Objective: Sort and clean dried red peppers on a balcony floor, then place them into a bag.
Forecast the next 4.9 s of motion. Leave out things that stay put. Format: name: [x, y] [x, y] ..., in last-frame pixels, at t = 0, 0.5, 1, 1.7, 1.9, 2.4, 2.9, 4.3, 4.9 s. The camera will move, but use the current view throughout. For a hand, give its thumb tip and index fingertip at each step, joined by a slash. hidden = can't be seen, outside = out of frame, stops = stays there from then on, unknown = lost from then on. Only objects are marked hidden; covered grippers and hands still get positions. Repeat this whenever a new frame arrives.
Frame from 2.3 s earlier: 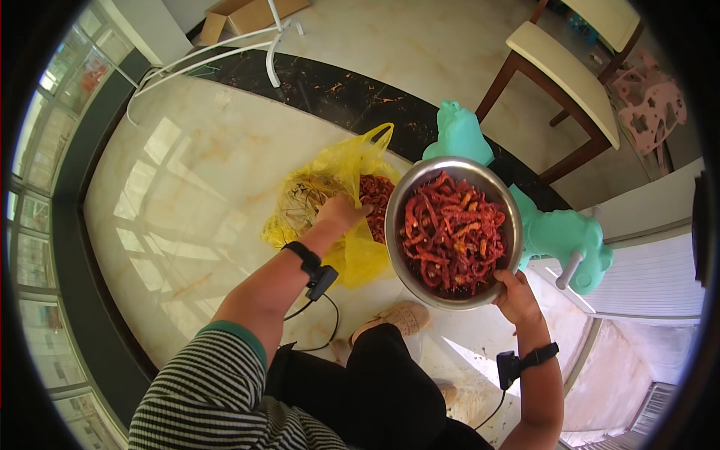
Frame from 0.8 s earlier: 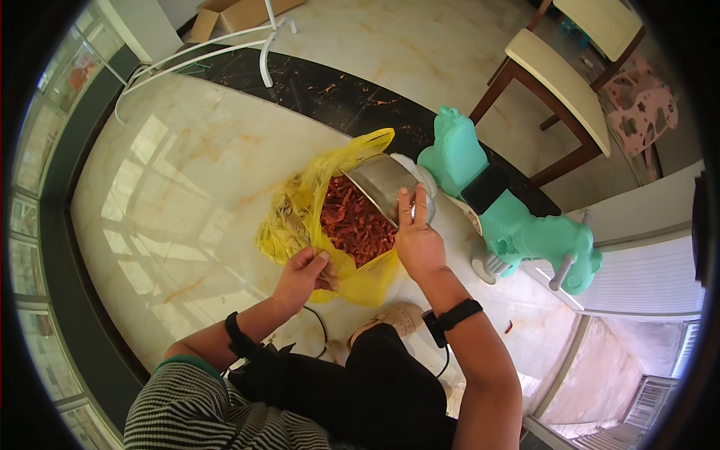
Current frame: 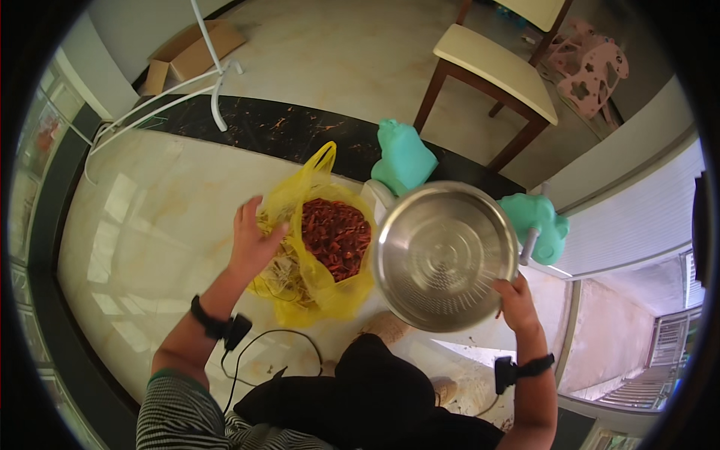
steel colander bowl: [446, 256] [462, 298] [468, 287] [480, 277] [486, 272] [472, 281] [538, 316] [540, 402] [489, 379]
yellow plastic bag: [315, 247] [324, 248] [313, 258] [279, 232] [262, 208] [277, 231] [284, 224] [298, 216] [297, 216]
batch of dried red peppers: [335, 236] [335, 236] [346, 239] [308, 255] [295, 258] [305, 214] [316, 212] stops
left hand: [280, 230]/[257, 200] [316, 173]/[301, 145] [360, 282]/[333, 270] [233, 99]/[244, 103] [161, 46]/[182, 41] [200, 254]/[201, 257] [222, 248]/[224, 256] [237, 209]/[226, 186] [387, 289]/[391, 279]
right hand: [495, 286]/[489, 282] [509, 326]/[503, 317] [511, 316]/[508, 311] [525, 316]/[520, 309] [529, 314]/[525, 305] [521, 316]/[515, 310] [580, 357]/[575, 345] [530, 436]/[529, 431] [477, 406]/[474, 402]

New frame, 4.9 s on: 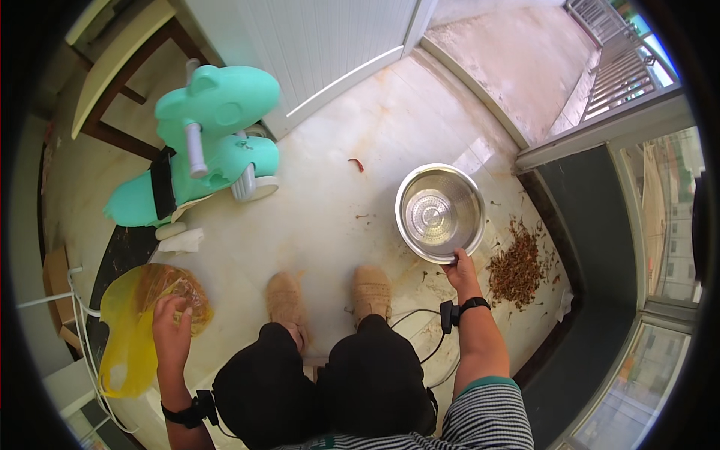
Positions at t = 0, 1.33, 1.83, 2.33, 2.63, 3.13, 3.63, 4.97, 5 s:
yellow plastic bag: [141, 321] [141, 321] [141, 321] [147, 320] [145, 340] [144, 348] [162, 351] [166, 342] [163, 341]
batch of dried red peppers: [169, 290] [169, 290] [169, 290] [171, 287] [158, 286] [168, 299] [180, 313] stops
single dried red pepper: [357, 164] [317, 184] hidden hidden hidden hidden hidden hidden hidden
left hand: [183, 316]/[179, 306] [228, 292]/[220, 274] [174, 303]/[172, 290] [124, 366]/[129, 366] [139, 376]/[145, 367] [104, 406]/[108, 406] [125, 431]/[124, 420] [143, 431]/[149, 429] [136, 433]/[143, 429]
right hand: [455, 251]/[450, 249] [330, 190]/[333, 187] [292, 241]/[284, 230] [421, 223]/[425, 215] [431, 229]/[429, 216] [137, 407]/[112, 386] [128, 393]/[124, 388] [118, 355]/[118, 343] [119, 361]/[117, 348]

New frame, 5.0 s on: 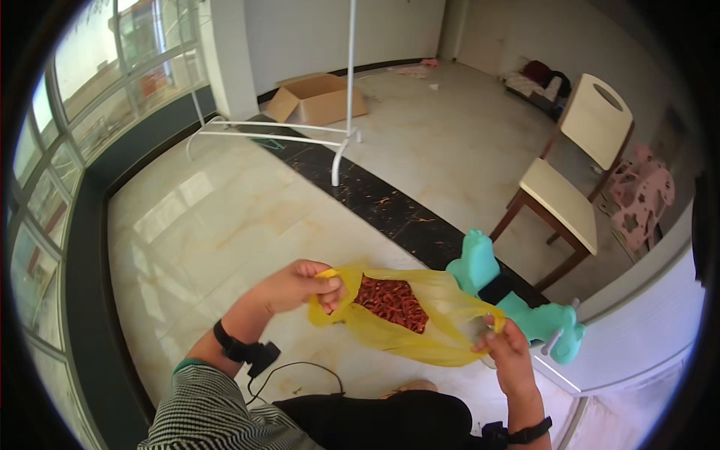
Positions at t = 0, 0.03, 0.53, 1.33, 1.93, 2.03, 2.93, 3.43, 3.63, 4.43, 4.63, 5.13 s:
steel colander bowl: hidden hidden hidden outside outside outside outside [582, 438] [580, 416] [564, 306] [551, 285] [469, 266]
yellow plastic bag: [403, 315] [407, 314] [385, 312] [347, 302] [335, 294] [338, 297] [302, 269] [264, 264] [252, 264] [331, 243] [370, 256] [353, 271]
batch of dried red peppers: [391, 303] [393, 301] [411, 313] [375, 328] [368, 318] [367, 320] [339, 299] [301, 285] [292, 285] [355, 272] [360, 290] hidden
left hand: [333, 288]/[337, 299] [346, 288]/[353, 301] [420, 295]/[428, 302] [325, 206]/[340, 205] [316, 196]/[328, 195] [322, 196]/[333, 194] [233, 150]/[249, 147] [209, 160]/[220, 157] [196, 149]/[206, 148] [318, 131]/[329, 135] [380, 176]/[388, 182] [428, 249]/[428, 250]
right hand: [495, 337]/[489, 327] [490, 336]/[485, 325] [479, 378]/[479, 359] outside outside outside outside outside outside [572, 355]/[569, 362] [570, 327]/[569, 338] [514, 298]/[509, 312]

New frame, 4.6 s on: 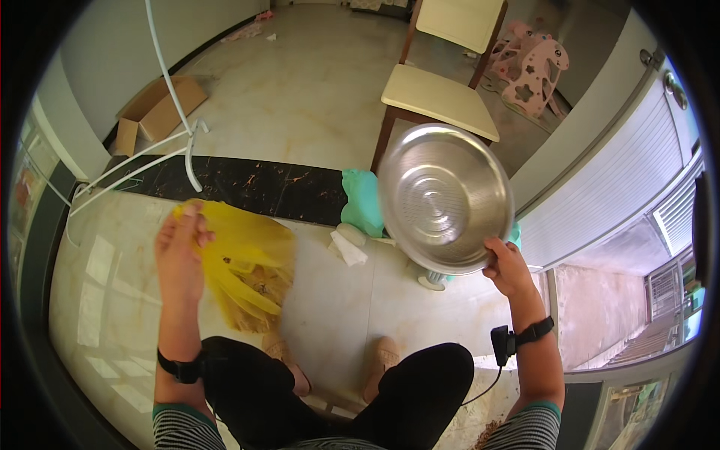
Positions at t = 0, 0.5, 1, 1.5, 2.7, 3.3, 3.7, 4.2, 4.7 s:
steel colander bowl: [446, 199] [342, 227] [243, 190] [237, 198] [284, 236] [318, 249] [253, 232] [181, 190] [194, 180]
yellow plastic bag: [245, 264] [250, 279] [269, 270] [286, 250] [229, 249] [241, 254] [258, 180] [263, 188] [269, 211]
batch of dried red peppers: [261, 295] hidden hidden hidden [228, 228] [235, 235] hidden hidden hidden
left hand: [183, 211]/[197, 208] [282, 243]/[287, 238] [214, 237]/[218, 230] [211, 237]/[215, 233] [272, 264]/[280, 276] [299, 283]/[304, 291] [224, 270]/[225, 272] [150, 215]/[156, 219] [154, 198]/[163, 206]
right hand: [488, 240]/[492, 252] [404, 243]/[407, 258] [429, 241]/[428, 235] [419, 239]/[416, 236] [435, 252]/[428, 239] [448, 232]/[443, 227] [488, 219]/[485, 217] [537, 202]/[531, 199] [561, 227]/[556, 222]

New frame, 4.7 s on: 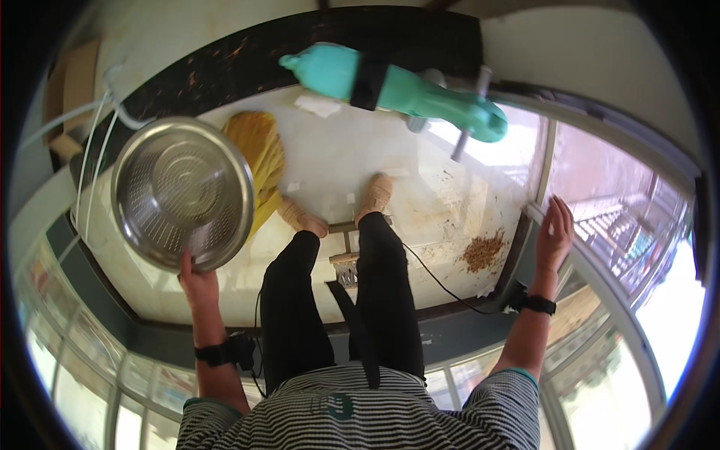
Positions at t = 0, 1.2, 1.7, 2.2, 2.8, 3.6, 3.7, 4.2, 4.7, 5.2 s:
steel colander bowl: [182, 195] [196, 143] [245, 116] [289, 113] [267, 119] [91, 182] [74, 195] hidden hidden hidden
yellow plastic bag: [257, 157] [302, 223] [312, 231] [316, 231] [314, 232] [252, 221] [239, 218] [150, 300] [76, 407] [60, 347]
left hand: [181, 253]/[186, 239] [169, 222]/[168, 203] [193, 198]/[196, 179] [236, 183]/[232, 165] [216, 195]/[215, 176] [90, 258]/[98, 239] [86, 269]/[92, 247] [64, 366]/[55, 338] unknown
right hand: [552, 211]/[552, 200] [480, 331]/[483, 327] [428, 369]/[429, 369] [388, 315]/[379, 321] [359, 311]/[359, 315] [400, 398]/[396, 394] [413, 407]/[409, 402] outside/[487, 446] outside unknown

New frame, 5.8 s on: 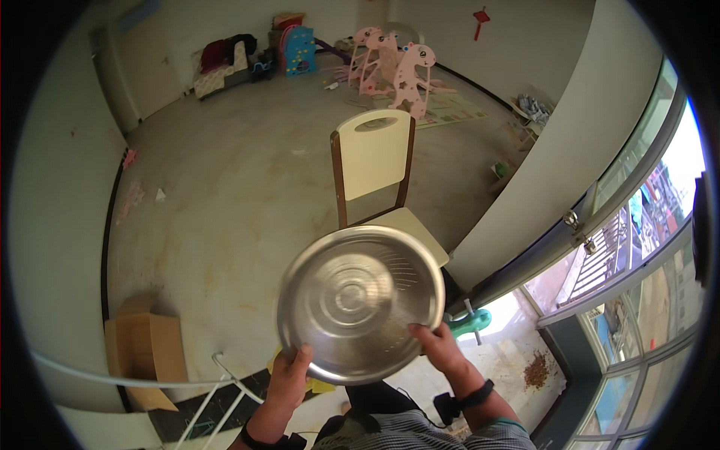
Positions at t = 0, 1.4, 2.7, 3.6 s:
steel colander bowl: [361, 304] [432, 268] [388, 230] [387, 222]
yellow plastic bag: [302, 377] [392, 234] [379, 257] [379, 257]
left hand: [302, 350]/[309, 350] [381, 180]/[380, 183] [314, 227]/[321, 223] [256, 222]/[252, 221]
right hand: [412, 329]/[407, 329] [422, 310]/[421, 312] [391, 250]/[386, 260] [443, 354]/[441, 354]

